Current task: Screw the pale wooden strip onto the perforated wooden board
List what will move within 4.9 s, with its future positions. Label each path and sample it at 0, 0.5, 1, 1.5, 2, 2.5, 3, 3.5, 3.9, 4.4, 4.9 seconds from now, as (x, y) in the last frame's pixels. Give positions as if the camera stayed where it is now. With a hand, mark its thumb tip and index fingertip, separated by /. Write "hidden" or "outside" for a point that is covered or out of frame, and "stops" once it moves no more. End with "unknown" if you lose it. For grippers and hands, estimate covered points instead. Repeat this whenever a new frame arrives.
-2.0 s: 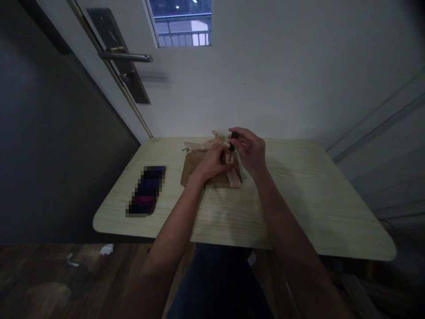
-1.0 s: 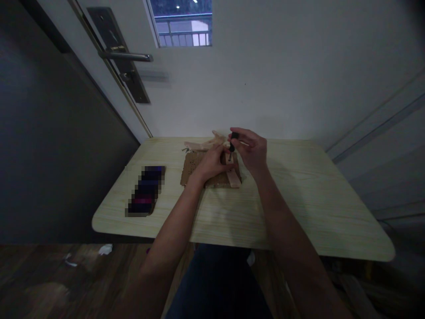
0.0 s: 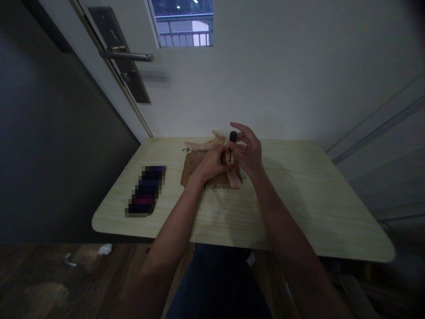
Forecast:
right hand: (228, 141)/(230, 127) (232, 141)/(227, 131) (226, 142)/(228, 133) (230, 141)/(227, 131) (228, 141)/(231, 131) (229, 141)/(231, 129) (226, 141)/(233, 131) (233, 139)/(230, 130) (230, 139)/(238, 133) (236, 139)/(232, 126) (230, 139)/(233, 131)

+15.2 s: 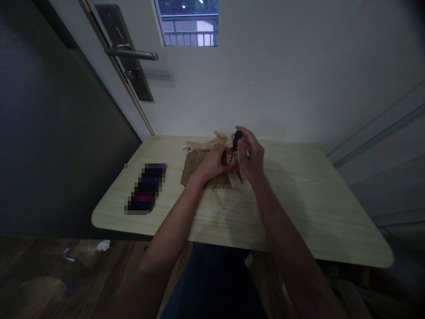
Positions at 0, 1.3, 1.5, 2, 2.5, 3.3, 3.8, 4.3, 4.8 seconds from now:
right hand: (238, 141)/(236, 129) (230, 144)/(233, 131) (235, 142)/(232, 130) (231, 143)/(231, 129) (236, 142)/(233, 130) (235, 143)/(233, 130) (229, 144)/(234, 131) (231, 143)/(231, 128) (233, 142)/(234, 129)

